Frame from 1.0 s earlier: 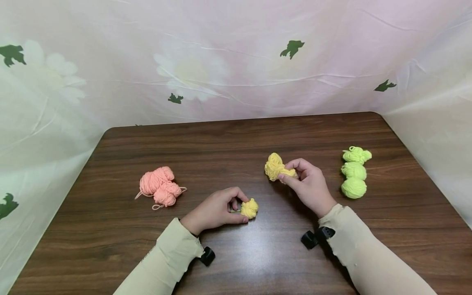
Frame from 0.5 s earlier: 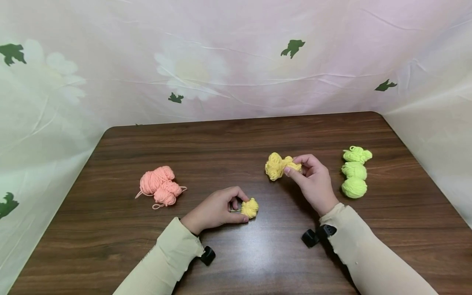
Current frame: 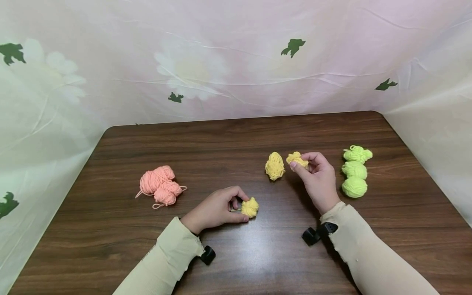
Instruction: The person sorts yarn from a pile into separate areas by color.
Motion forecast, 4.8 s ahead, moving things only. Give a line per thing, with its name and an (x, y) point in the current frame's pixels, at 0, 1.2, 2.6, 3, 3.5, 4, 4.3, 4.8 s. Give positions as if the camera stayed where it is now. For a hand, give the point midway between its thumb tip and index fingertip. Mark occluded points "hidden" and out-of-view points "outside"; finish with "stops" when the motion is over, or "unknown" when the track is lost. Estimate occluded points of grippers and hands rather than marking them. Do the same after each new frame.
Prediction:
small yellow yarn ball: (249, 208) (250, 207) (250, 205) (250, 206) (250, 205) (249, 195) (247, 188) (247, 181)
large yellow yarn ball: (274, 166) (274, 166) (270, 166) (267, 168) stops
small yellow yarn ball: (296, 161) (293, 166) (286, 167) (282, 168) stops
left hand: (251, 213) (251, 213) (252, 210) (252, 210) (252, 210) (250, 200) (248, 193) (248, 186)
right hand: (301, 163) (300, 166) (294, 166) (290, 167) stops

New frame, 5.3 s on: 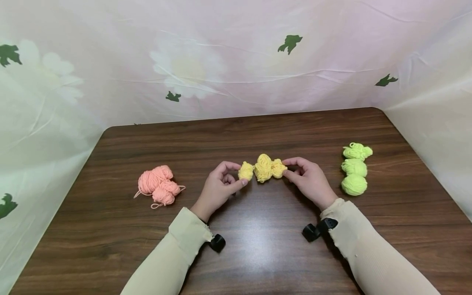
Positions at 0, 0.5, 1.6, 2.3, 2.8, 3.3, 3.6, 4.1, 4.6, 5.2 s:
small yellow yarn ball: (246, 171) (247, 164) (250, 172) (252, 172) (249, 219) (261, 226) (261, 226) (262, 226) (264, 219) (264, 208)
large yellow yarn ball: (263, 168) (263, 168) (263, 168) (265, 169) (271, 187) (274, 203) (274, 203) (273, 203) (273, 198) (273, 190)
small yellow yarn ball: (278, 169) (278, 169) (279, 169) (278, 169) (270, 212) (286, 228) stops
left hand: (247, 176) (248, 169) (248, 169) (253, 171) (264, 181) (263, 181) (264, 190) (266, 210) stops
right hand: (287, 168) (286, 168) (287, 168) (285, 169) (271, 180) (273, 179) (273, 185) (272, 200) (272, 200) (272, 191)

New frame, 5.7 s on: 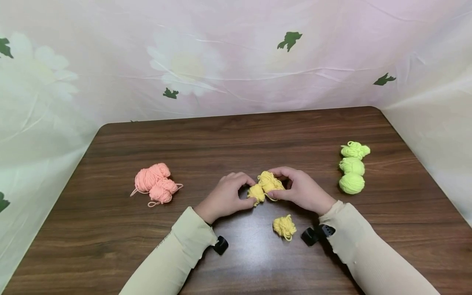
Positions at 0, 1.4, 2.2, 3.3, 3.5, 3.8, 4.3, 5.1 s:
small yellow yarn ball: (257, 194) (244, 173) stops
large yellow yarn ball: (271, 184) (259, 162) stops
small yellow yarn ball: (285, 227) (285, 227) (285, 227) (280, 222) (280, 220) (281, 218) (280, 212) (275, 191)
left hand: (260, 197) (244, 176) (243, 176) unknown
right hand: (271, 185) (280, 175) (279, 193) (282, 226) (283, 225) (284, 222) (281, 216) (274, 192)

